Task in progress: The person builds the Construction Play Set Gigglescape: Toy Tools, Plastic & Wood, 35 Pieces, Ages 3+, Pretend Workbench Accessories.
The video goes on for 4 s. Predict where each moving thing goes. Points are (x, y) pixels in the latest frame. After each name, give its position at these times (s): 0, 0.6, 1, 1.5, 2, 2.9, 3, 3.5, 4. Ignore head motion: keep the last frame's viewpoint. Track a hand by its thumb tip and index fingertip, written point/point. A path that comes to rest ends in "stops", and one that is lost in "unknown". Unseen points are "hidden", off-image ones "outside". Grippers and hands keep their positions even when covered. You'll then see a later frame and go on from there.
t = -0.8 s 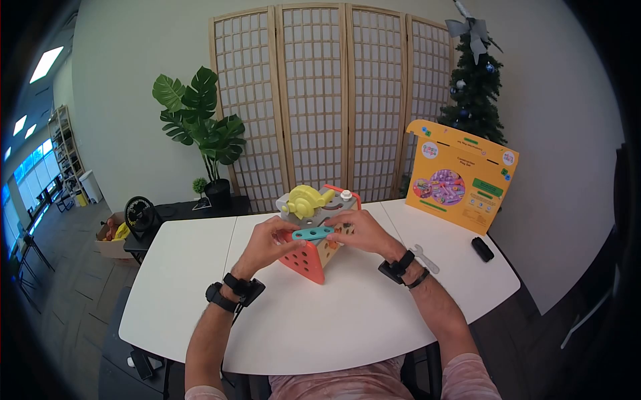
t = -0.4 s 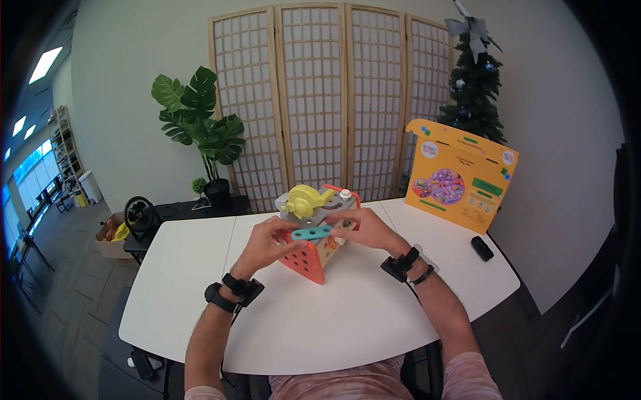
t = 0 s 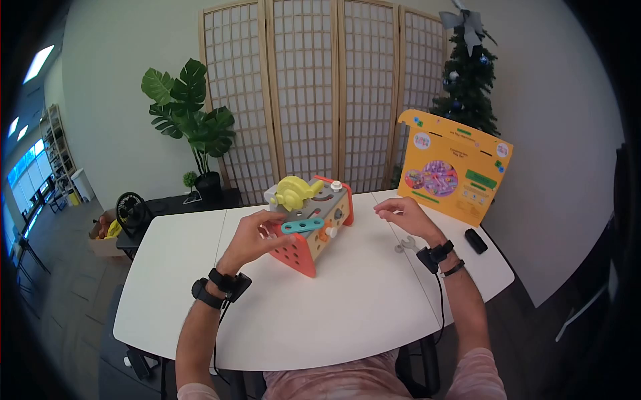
gray toy wrench: (414, 246) (414, 246) (414, 246) (414, 246) (380, 244) (344, 240) (335, 241) stops
small gray toy nut: (399, 249) (399, 249) (382, 250) (328, 259) stops
left hand: (292, 240)/(284, 217) (270, 230)/(267, 220) (262, 235)/(260, 233) (270, 280)/(260, 278) (272, 307)/(258, 292) stops
right hand: (381, 211)/(377, 208) (410, 241)/(406, 238) (392, 251)/(386, 250) (340, 264)/(329, 260) (399, 237)/(386, 234) (361, 244)/(360, 242) (353, 245)/(352, 243) (351, 244)/(350, 243) (355, 226)/(355, 222)

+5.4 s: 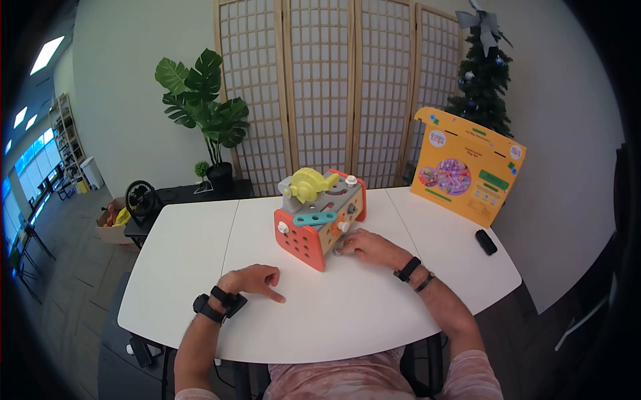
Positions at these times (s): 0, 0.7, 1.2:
right hand: (357, 248)/(341, 250) (369, 241)/(357, 237) (369, 240)/(358, 240)

